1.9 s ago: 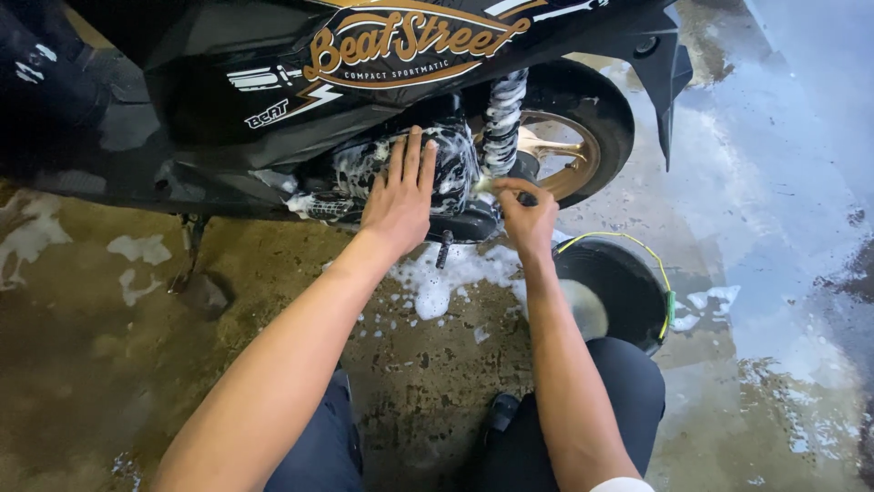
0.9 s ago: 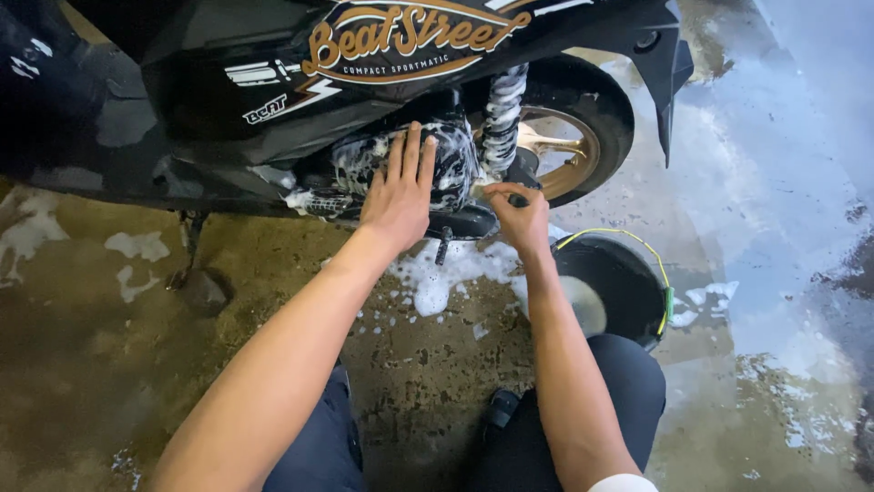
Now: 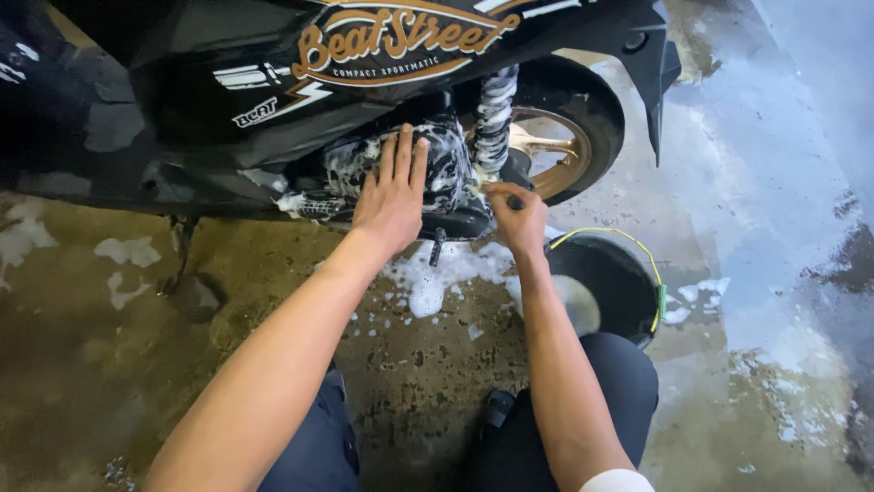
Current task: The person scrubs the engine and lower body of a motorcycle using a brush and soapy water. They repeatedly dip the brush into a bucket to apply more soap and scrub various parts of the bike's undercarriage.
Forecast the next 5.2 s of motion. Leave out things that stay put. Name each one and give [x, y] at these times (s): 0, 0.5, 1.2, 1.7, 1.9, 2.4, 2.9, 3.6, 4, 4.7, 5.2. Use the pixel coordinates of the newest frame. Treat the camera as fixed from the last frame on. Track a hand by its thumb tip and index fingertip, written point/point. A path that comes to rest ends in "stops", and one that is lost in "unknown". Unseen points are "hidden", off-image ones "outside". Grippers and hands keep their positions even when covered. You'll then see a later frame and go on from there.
small brush with black handle and pale bristles: [496, 193] [484, 199] [483, 199] [486, 200] [499, 194] [495, 200] [493, 198] [541, 207] [581, 254] [546, 300] [558, 263]
left hand: [401, 200]/[422, 140] [402, 199]/[417, 141] [401, 205]/[416, 145] [407, 207]/[416, 143] [404, 201]/[417, 142] [400, 199]/[417, 142] [426, 222]/[457, 172] [457, 243]/[482, 196] [480, 260]/[493, 230] [508, 271]/[508, 259] [503, 258]/[520, 233]
right hand: [493, 198]/[486, 187] [476, 204]/[466, 196] [478, 200]/[470, 193] [481, 204]/[473, 198] [496, 202]/[489, 191] [488, 203]/[482, 198] [492, 204]/[485, 196] [537, 208]/[536, 203] [575, 253]/[573, 255] [540, 306]/[545, 304] [555, 260]/[555, 265]

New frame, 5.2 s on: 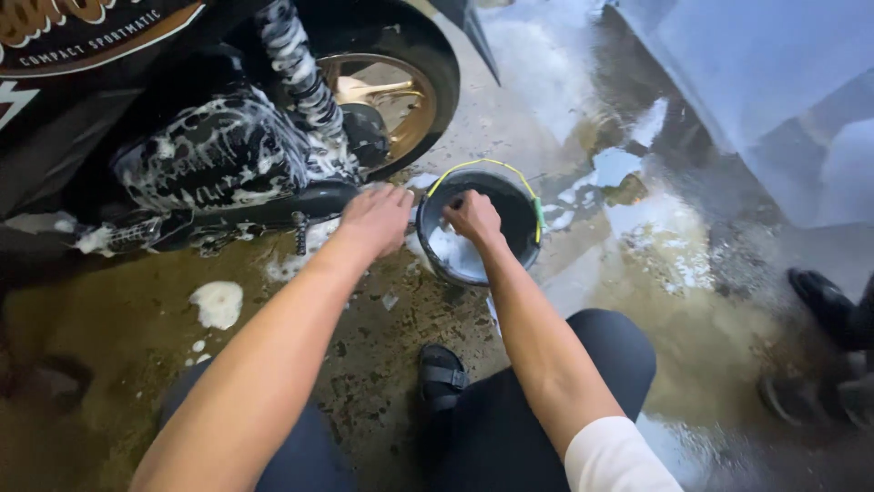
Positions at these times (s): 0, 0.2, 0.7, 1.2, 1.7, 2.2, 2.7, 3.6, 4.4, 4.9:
small brush with black handle and pale bristles: [452, 213] [447, 201] [390, 174] [376, 171] [355, 167] [368, 162] [355, 163] [359, 161] [354, 152] [321, 159]
left hand: [395, 225]/[404, 196] [383, 229]/[392, 193] [326, 230]/[328, 182] [313, 224]/[305, 165] [307, 225]/[303, 166] [301, 228]/[296, 160] [291, 215]/[289, 148] [292, 222]/[286, 156] [289, 221]/[281, 155] [279, 218]/[253, 149]
right hand: [448, 211]/[451, 216] [438, 204]/[458, 197] [385, 172]/[409, 162] [371, 174]/[372, 172] [360, 176]/[351, 167] [372, 167]/[364, 162] [360, 169]/[353, 160] [361, 168]/[352, 160] [354, 159]/[343, 149] [333, 170]/[313, 158]

